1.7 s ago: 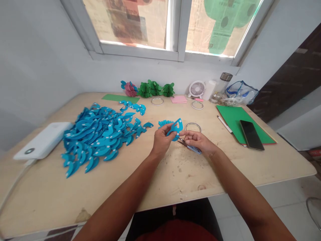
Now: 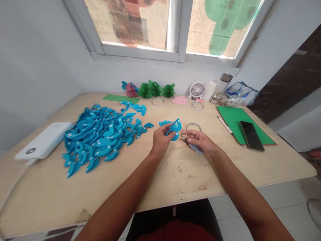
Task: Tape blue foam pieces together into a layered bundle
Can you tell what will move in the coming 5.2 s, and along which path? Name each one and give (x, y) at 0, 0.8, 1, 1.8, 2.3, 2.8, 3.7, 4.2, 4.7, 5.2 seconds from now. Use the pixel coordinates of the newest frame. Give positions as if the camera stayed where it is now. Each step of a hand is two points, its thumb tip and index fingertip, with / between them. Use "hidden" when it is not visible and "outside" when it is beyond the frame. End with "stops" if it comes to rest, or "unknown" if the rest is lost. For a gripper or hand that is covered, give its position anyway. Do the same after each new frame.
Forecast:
blue foam piece with tape dots: (175, 130) (185, 136) (185, 136) (186, 140) (184, 140) (144, 113) (143, 109) stops
curved blue foam piece: hidden hidden hidden hidden hidden hidden (172, 136) (183, 136) (182, 137) (178, 140)
small thread snips: (191, 144) (199, 140) (200, 140) (200, 139) (199, 140) (201, 139) (196, 142) (196, 136) (192, 136) (188, 139)
left hand: (177, 133)/(175, 125) (184, 135)/(184, 130) (179, 129)/(183, 132) (188, 139)/(185, 145) (186, 139)/(183, 145) (143, 120)/(142, 115) (170, 140)/(172, 139) (180, 142)/(183, 140) (181, 139)/(182, 133) (179, 136)/(178, 136)
right hand: (188, 141)/(182, 134) (188, 132)/(192, 134) (189, 132)/(193, 133) (191, 129)/(192, 134) (190, 130)/(191, 133) (191, 131)/(192, 133) (185, 135)/(187, 138) (186, 131)/(189, 135) (183, 138)/(187, 140) (181, 142)/(185, 144)

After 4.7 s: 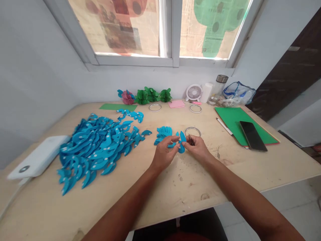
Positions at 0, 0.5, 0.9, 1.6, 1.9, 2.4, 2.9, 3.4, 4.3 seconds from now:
curved blue foam piece: (181, 143) (176, 147) (170, 144) (172, 151) (171, 151) (168, 151) (168, 148) (171, 145) hidden
small thread snips: (191, 141) (187, 145) (185, 145) (183, 147) stops
left hand: (179, 145)/(180, 139) (178, 142)/(177, 142) (172, 140)/(169, 132) (178, 143)/(178, 145) (176, 142)/(177, 145) (174, 140)/(174, 142) (169, 138)/(171, 139) (175, 143)/(175, 143) (174, 143)/(176, 145)
right hand: (182, 143)/(187, 146) (180, 148)/(185, 150) (180, 148)/(179, 142) (178, 151)/(177, 144) (177, 153)/(176, 146) (179, 154)/(179, 153) (180, 151)/(182, 153) stops

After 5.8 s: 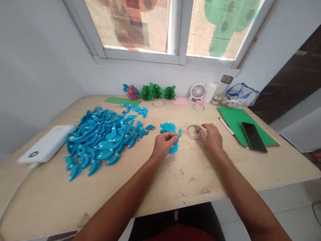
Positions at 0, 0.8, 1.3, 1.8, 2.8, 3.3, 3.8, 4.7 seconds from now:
curved blue foam piece: (174, 147) hidden hidden (180, 144) (180, 145) (180, 145) (181, 144) (183, 142)
left hand: (179, 137)/(179, 137) (181, 140)/(183, 139) (182, 142)/(186, 140) (183, 141)/(181, 132) (182, 141)/(184, 146) (182, 141)/(184, 146) (182, 142)/(184, 147) (182, 141)/(180, 149)
right hand: (201, 131)/(200, 128) (186, 137)/(184, 144) (186, 140)/(187, 142) (186, 136)/(187, 140) (185, 140)/(185, 143) stops

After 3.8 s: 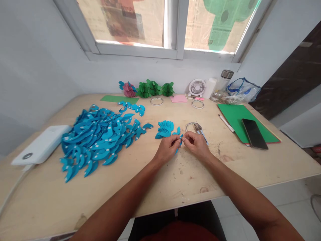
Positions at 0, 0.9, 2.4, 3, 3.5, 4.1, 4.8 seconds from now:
curved blue foam piece: (180, 143) (181, 140) (182, 144) (170, 137) (171, 138) (175, 139) hidden
small thread snips: (200, 131) (200, 131) (200, 131) (200, 131) (202, 129) (197, 132) (191, 135)
thin white tape roll: (193, 129) (193, 129) (193, 129) (193, 129) (193, 129) (193, 130) (184, 134)
left hand: (180, 140)/(182, 145) (181, 140)/(179, 147) (184, 144)/(185, 146) (166, 131)/(163, 127) (170, 132)/(167, 126) (175, 136)/(178, 134) (179, 138)/(179, 132)
right hand: (184, 140)/(183, 143) (183, 140)/(183, 143) (183, 138)/(184, 140) (198, 135)/(201, 127) (203, 132)/(203, 124) (198, 137)/(196, 134) (190, 139)/(191, 139)

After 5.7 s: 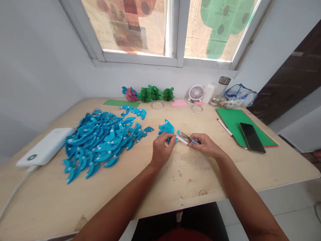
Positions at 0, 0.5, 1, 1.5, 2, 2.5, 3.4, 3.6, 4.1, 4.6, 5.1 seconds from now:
small thread snips: (189, 139) (207, 133) (204, 133) (197, 129) (193, 137) (189, 143) (199, 135) (197, 132) (202, 131) stops
thin white tape roll: (183, 140) (192, 140) (189, 142) (178, 146) (178, 148) (178, 152) (183, 147) (183, 146) (182, 148) stops
left hand: (175, 138)/(176, 138) (164, 130)/(166, 132) (156, 127)/(180, 132) (160, 128)/(181, 131) (174, 135)/(182, 129) (177, 138)/(183, 130) (184, 142)/(182, 131) stops
right hand: (188, 146)/(191, 146) (204, 143)/(202, 142) (202, 142)/(200, 141) (194, 133)/(192, 135) (189, 142)/(187, 138) (188, 149)/(191, 143) (196, 138)/(196, 139) (198, 136)/(195, 140) (203, 133)/(198, 138) (202, 135)/(197, 141) (202, 135)/(198, 141)

